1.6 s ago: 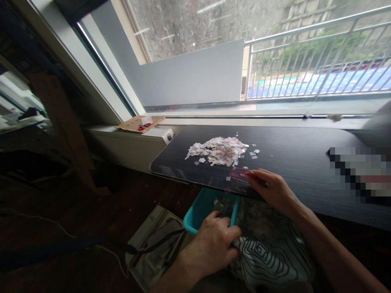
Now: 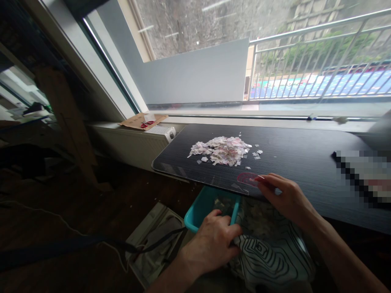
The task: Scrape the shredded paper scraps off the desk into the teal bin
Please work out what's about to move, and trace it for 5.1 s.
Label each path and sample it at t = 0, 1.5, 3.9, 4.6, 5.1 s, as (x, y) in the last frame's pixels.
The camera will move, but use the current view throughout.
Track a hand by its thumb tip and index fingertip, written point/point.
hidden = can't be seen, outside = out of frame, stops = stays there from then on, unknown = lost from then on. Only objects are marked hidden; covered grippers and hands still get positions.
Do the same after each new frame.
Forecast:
translucent pink scraper: (249, 179) (244, 177) (248, 152) (264, 163) (264, 166)
teal plastic bin: (212, 209) (212, 208) (201, 217) (198, 209) (201, 209)
black-and-white patterned cloth bag: (271, 251) (271, 250) (254, 240) (250, 239) (256, 240)
left hand: (239, 247)/(236, 239) (237, 245)/(236, 239) (224, 254)/(222, 249) (213, 238)/(220, 237) (218, 237)/(223, 237)
right hand: (258, 186)/(253, 183) (252, 184)/(246, 182) (252, 154)/(250, 155) (271, 168)/(267, 168) (271, 170)/(267, 170)

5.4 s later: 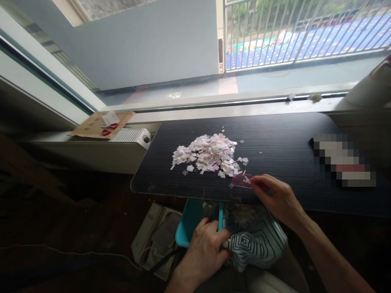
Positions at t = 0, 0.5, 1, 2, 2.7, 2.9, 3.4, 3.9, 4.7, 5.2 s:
translucent pink scraper: (244, 181) (236, 192) (249, 169) (263, 173) (260, 171) (259, 181) (264, 184) (247, 171) (248, 174) (258, 177)
black-and-white patterned cloth bag: (255, 240) (266, 246) (253, 240) (250, 239) (253, 240) stops
left hand: (223, 245)/(226, 244) (236, 251)/(233, 246) (220, 245)/(226, 243) (217, 244)/(224, 241) (218, 245)/(226, 243) stops
right hand: (255, 184)/(252, 183) (244, 196)/(241, 196) (259, 175)/(256, 173) (270, 179)/(267, 177) (270, 178)/(266, 176) (267, 184)/(264, 183) (274, 187)/(271, 185) (255, 177)/(251, 176) (258, 177)/(254, 175) (268, 184)/(265, 183)

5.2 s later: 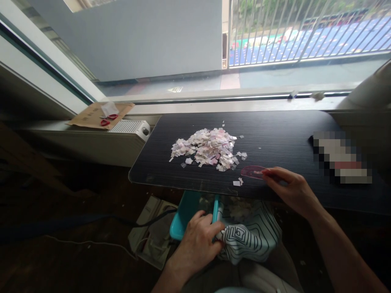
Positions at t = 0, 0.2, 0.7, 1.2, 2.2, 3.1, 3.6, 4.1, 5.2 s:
translucent pink scraper: (255, 172) (256, 187) (254, 187) (253, 177) (260, 156) (256, 159) (258, 158) (258, 159) (264, 156)
right hand: (265, 179)/(262, 178) (265, 188)/(262, 188) (265, 191)/(262, 192) (262, 180)/(259, 179) (266, 161)/(263, 159) (265, 162)/(262, 159) (264, 162)/(262, 160) (266, 163)/(264, 161) (270, 163)/(268, 162)

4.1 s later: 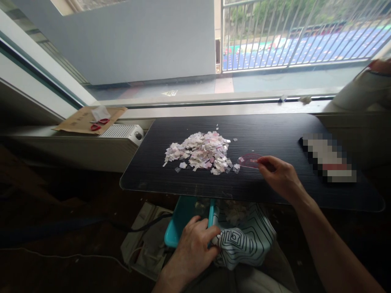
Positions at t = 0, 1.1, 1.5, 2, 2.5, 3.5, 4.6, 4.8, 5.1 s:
translucent pink scraper: (252, 161) (257, 158) (253, 154) (261, 160) (266, 159) (267, 185) (264, 194) (265, 190) (268, 193)
black-and-white patterned cloth bag: (244, 237) (244, 236) (243, 236) (244, 236) (249, 238) (253, 239) stops
left hand: (209, 243)/(218, 239) (209, 244)/(219, 239) (209, 244)/(219, 239) (210, 244)/(219, 239) (212, 246)/(222, 241) (215, 246)/(226, 241) stops
right hand: (260, 165)/(257, 163) (263, 165)/(261, 164) (262, 160)/(259, 159) (268, 164)/(266, 163) (273, 167)/(269, 165) (275, 188)/(271, 188) (272, 196)/(268, 199) (278, 198)/(273, 200) (280, 201)/(276, 202)

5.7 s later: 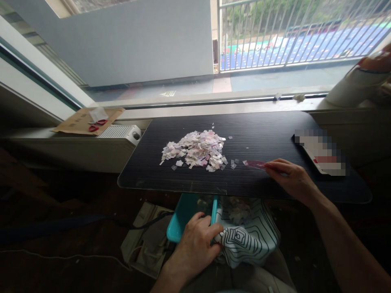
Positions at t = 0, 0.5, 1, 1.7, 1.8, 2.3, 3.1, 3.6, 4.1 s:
translucent pink scraper: (258, 165) (257, 167) (250, 187) (249, 192) (249, 186) (249, 190) (248, 186) (255, 177) (254, 173)
black-and-white patterned cloth bag: (247, 233) (248, 233) (244, 230) (243, 229) (243, 229) (244, 229) (244, 230) (241, 231) (242, 239)
left hand: (211, 241)/(221, 237) (212, 239)/(221, 236) (210, 237)/(218, 233) (209, 237)/(218, 234) (209, 237)/(218, 233) (209, 238)/(218, 234) (209, 238)/(218, 235) (206, 242)/(215, 238) (204, 255)/(214, 254)
right hand: (267, 170)/(263, 170) (266, 172)/(263, 171) (260, 188)/(255, 190) (259, 192)/(255, 195) (259, 192)/(256, 194) (258, 193)/(256, 197) (257, 190)/(255, 191) (263, 183)/(261, 181) (261, 180)/(259, 177)

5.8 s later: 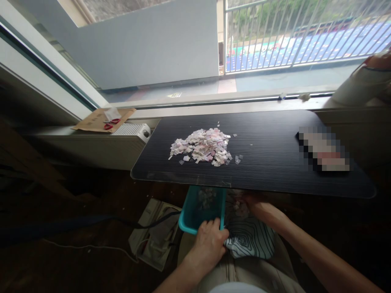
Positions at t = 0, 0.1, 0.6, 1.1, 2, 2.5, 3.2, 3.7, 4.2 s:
translucent pink scraper: (243, 199) (242, 200) (259, 177) (249, 156) (230, 158) (228, 164) (218, 170) (219, 171) (218, 167)
teal plastic bin: (203, 209) (203, 209) (195, 212) (193, 211) (199, 210) stops
black-and-white patterned cloth bag: (249, 230) (249, 230) (245, 231) (242, 226) (249, 226) (250, 227) (253, 230) stops
left hand: (222, 244)/(224, 241) (222, 243)/(223, 240) (214, 249)/(217, 249) (214, 243)/(216, 244) (220, 249)/(219, 248) (223, 248)/(221, 245) stops
right hand: (239, 199)/(239, 203) (240, 199)/(238, 204) (272, 186)/(266, 183) (255, 161)/(254, 157) (238, 162)/(234, 161) (237, 168)/(233, 167) (227, 173)/(222, 173) (228, 175)/(224, 175) (226, 169)/(223, 170)

